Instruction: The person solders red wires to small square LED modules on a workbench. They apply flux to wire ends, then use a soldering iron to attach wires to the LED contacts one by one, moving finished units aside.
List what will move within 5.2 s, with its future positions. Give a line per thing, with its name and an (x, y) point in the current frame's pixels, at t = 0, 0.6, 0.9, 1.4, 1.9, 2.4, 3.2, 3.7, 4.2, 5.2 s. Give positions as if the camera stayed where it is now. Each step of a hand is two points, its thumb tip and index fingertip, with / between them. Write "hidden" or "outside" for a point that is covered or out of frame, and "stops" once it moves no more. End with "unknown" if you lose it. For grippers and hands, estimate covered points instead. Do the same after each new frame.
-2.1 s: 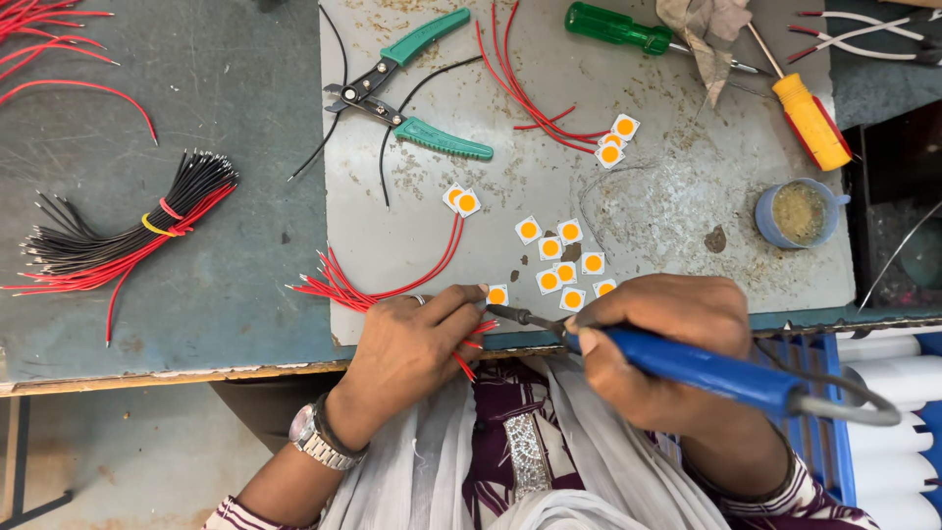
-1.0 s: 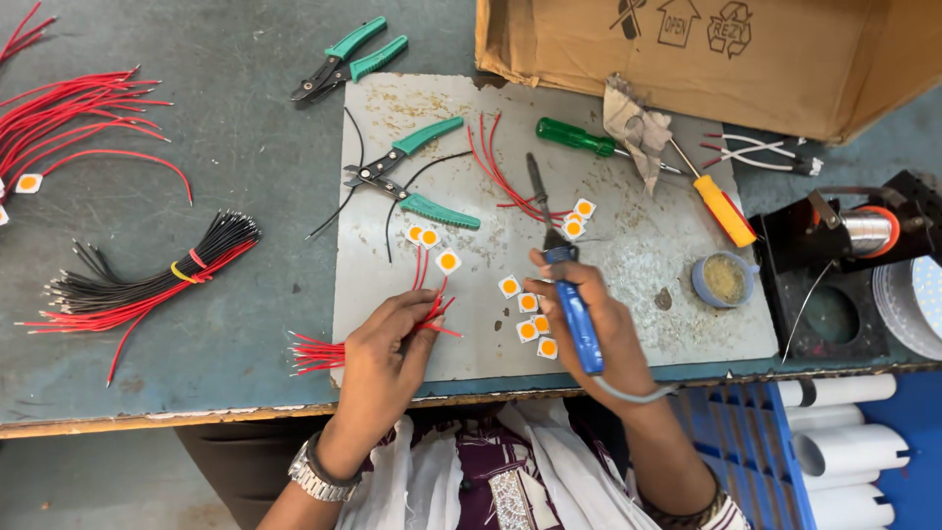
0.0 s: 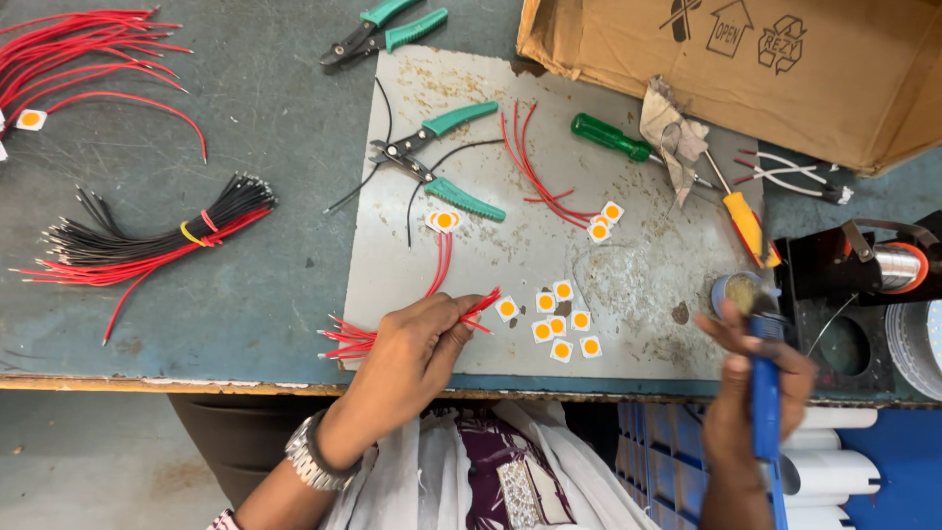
blue soldering iron: (764, 368) outside outside hidden hidden hidden hidden hidden hidden hidden
small bunch of red wires: (405, 330) (289, 308) (352, 356) (534, 495) (543, 453) (546, 432) (555, 437) (545, 435) (532, 438) (544, 432)
left hand: (467, 326)/(480, 297) (336, 279)/(342, 286) (295, 240)/(308, 238) outside/(545, 525) (587, 469)/(576, 469) (577, 453)/(579, 446) (604, 463)/(589, 459) (596, 459)/(601, 454) (583, 456)/(575, 469) (588, 451)/(589, 456)
right hand: (733, 354)/(753, 345) outside outside (909, 382)/(892, 375) (603, 438)/(584, 448) (593, 442)/(579, 428) (621, 442)/(631, 408) (615, 446)/(608, 418) (582, 457)/(569, 436) (597, 440)/(584, 431)

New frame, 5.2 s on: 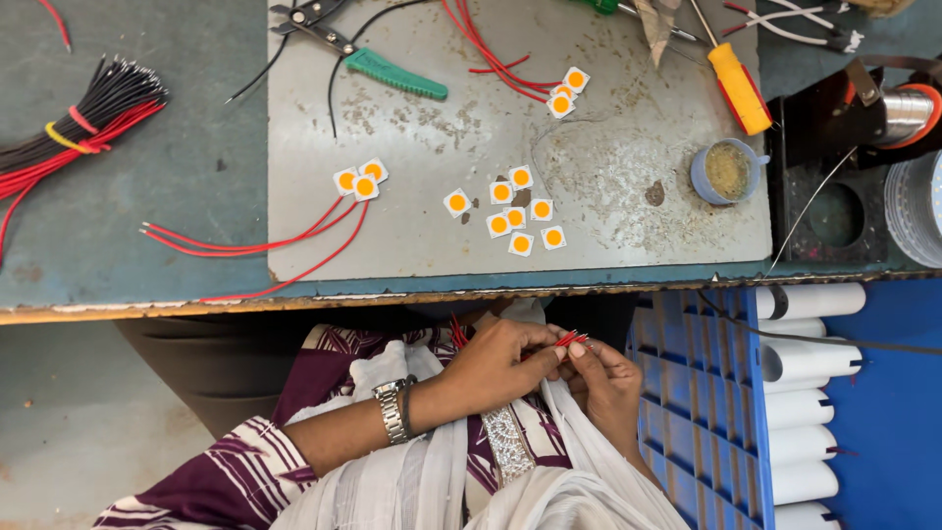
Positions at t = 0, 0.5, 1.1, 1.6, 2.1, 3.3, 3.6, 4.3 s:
small bunch of red wires: (518, 342) (522, 345) (553, 342) hidden hidden (675, 384) (766, 379) (633, 334)
left hand: (560, 354)/(563, 359) (567, 355)/(566, 357) (582, 359)/(581, 342) (648, 378)/(644, 365) (665, 388)/(650, 374) (621, 399)/(619, 382) (583, 383)/(586, 374) (670, 363)/(677, 323)
right hand: (573, 345)/(560, 338) (581, 343)/(562, 336) (603, 342)/(584, 330) (666, 360)/(659, 340) (673, 369)/(670, 359) (797, 372)/(780, 359) (913, 388)/(887, 372) (690, 337)/(680, 320)

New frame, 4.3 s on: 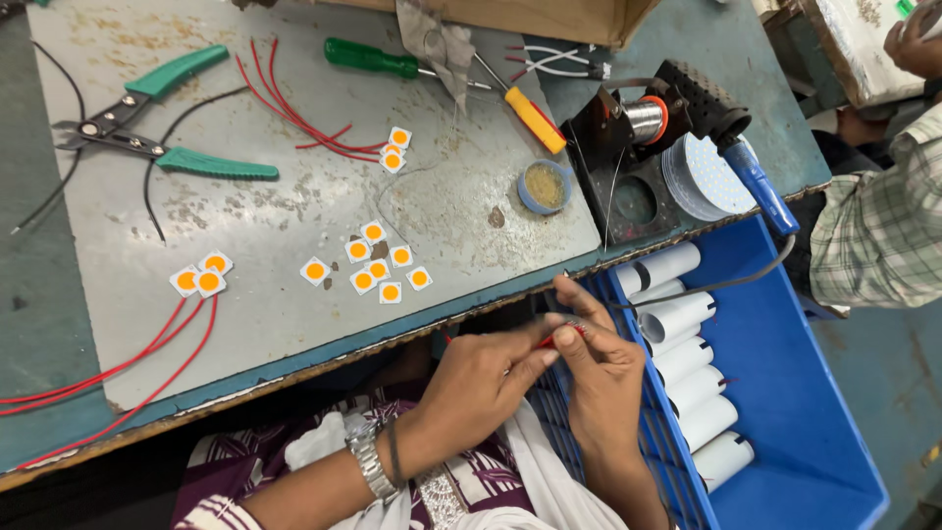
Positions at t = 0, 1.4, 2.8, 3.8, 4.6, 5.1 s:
small bunch of red wires: (515, 344) (374, 307) (381, 311) (371, 354) (397, 352) (400, 360)
small blue flux cup: (543, 187) (543, 187) (543, 187) (522, 205) (476, 273) (462, 312)
left hand: (549, 360)/(547, 324) (429, 307)/(425, 295) (416, 307)/(416, 303) (389, 350)/(391, 349) (411, 343)/(397, 369) (414, 351)/(401, 379)
right hand: (559, 332)/(550, 320) (445, 266)/(440, 233) (473, 289)/(467, 230) (506, 234)/(577, 169) (463, 309)/(542, 214) (461, 344)/(537, 254)

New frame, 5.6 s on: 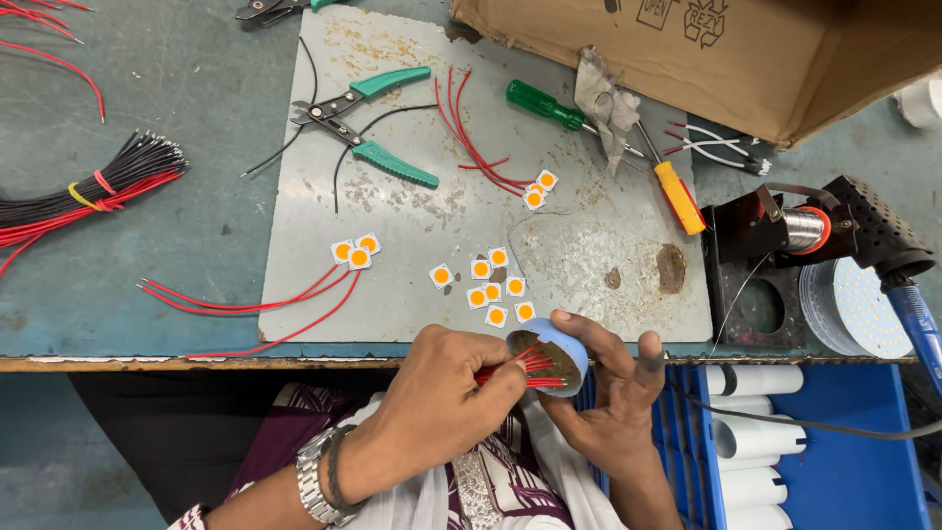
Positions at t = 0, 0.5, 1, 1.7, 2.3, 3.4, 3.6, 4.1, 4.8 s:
small bunch of red wires: (493, 374) (488, 373) (491, 374) (496, 377) (498, 376) (454, 371) (457, 371) (455, 373) (410, 406)
small blue flux cup: (546, 359) (547, 355) (552, 355) (555, 354) (559, 351) (562, 344) (554, 346) (571, 340) (601, 334)
left hand: (511, 368)/(490, 389) (508, 368)/(486, 389) (509, 372)/(482, 393) (513, 376)/(488, 394) (516, 373)/(491, 391) (476, 365)/(448, 383) (479, 369)/(452, 383) (479, 367)/(457, 382) (429, 399)/(417, 409)
right hand: (540, 383)/(654, 331) (544, 378)/(663, 331) (543, 380)/(670, 326) (543, 378)/(676, 324) (547, 376)/(681, 319) (547, 374)/(681, 314) (543, 376)/(669, 312) (553, 369)/(697, 313) (580, 360)/(731, 327)

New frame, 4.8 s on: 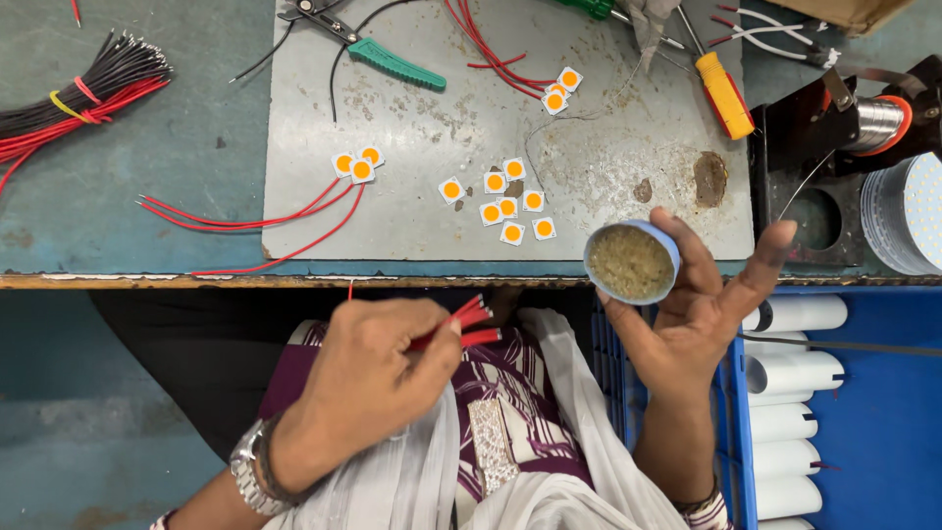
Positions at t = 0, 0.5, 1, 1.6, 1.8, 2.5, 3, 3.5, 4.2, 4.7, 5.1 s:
small bunch of red wires: (430, 336) (453, 353) (453, 348) (457, 344) (459, 343) (459, 343) (462, 341) (470, 347) (469, 341) (460, 336) (456, 331)
small blue flux cup: (631, 262) (539, 331) (533, 331) (531, 337) (531, 335) (549, 322) (542, 327) (540, 329) (551, 315) (548, 315) (545, 322)
left hand: (449, 329)/(437, 339) (472, 351)/(458, 363) (477, 347)/(456, 361) (484, 341)/(457, 356) (487, 339)/(458, 354) (485, 340)/(460, 352) (487, 341)/(465, 356) (495, 342)/(464, 361) (492, 334)/(463, 356) (479, 340)/(462, 348) (479, 334)/(460, 343)
right hand: (608, 292)/(782, 248) (533, 356)/(651, 296) (528, 359)/(639, 293) (527, 365)/(637, 299) (529, 361)/(638, 293) (545, 346)/(656, 285) (538, 354)/(653, 288) (542, 357)/(647, 288) (546, 342)/(661, 280) (543, 343)/(655, 278) (546, 348)/(650, 282)

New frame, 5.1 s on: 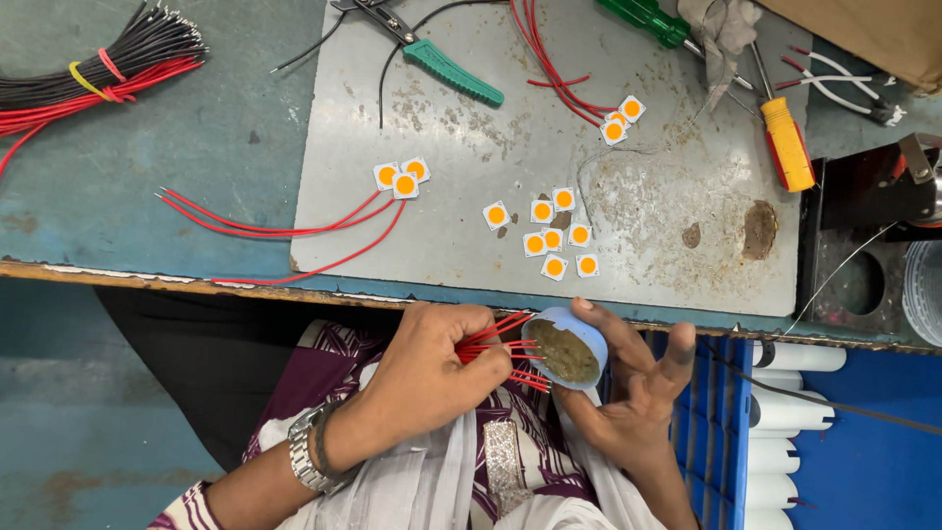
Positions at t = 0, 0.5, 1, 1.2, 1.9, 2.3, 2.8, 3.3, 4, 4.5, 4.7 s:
small bunch of red wires: (474, 350) (474, 349) (476, 349) (477, 348) (477, 347) (482, 345) (475, 345) (473, 340) (470, 335) stops
small blue flux cup: (565, 349) (558, 353) (557, 354) (563, 348) (566, 348) (558, 351) (570, 341) (573, 340) (585, 331) (572, 339) (568, 340)
left hand: (499, 356)/(476, 362) (496, 356)/(472, 364) (499, 355)/(479, 362) (500, 355)/(480, 358) (500, 347)/(464, 358) (508, 347)/(473, 359) (501, 345)/(474, 357) (515, 341)/(493, 350) (503, 343)/(470, 354) stops
right hand: (559, 373)/(686, 325) (550, 379)/(676, 326) (552, 380)/(679, 326) (559, 377)/(684, 320) (556, 373)/(687, 322) (547, 376)/(678, 323) (560, 369)/(695, 319) (563, 368)/(700, 318) (574, 358)/(717, 307) (560, 367)/(694, 309) (557, 369)/(692, 314)

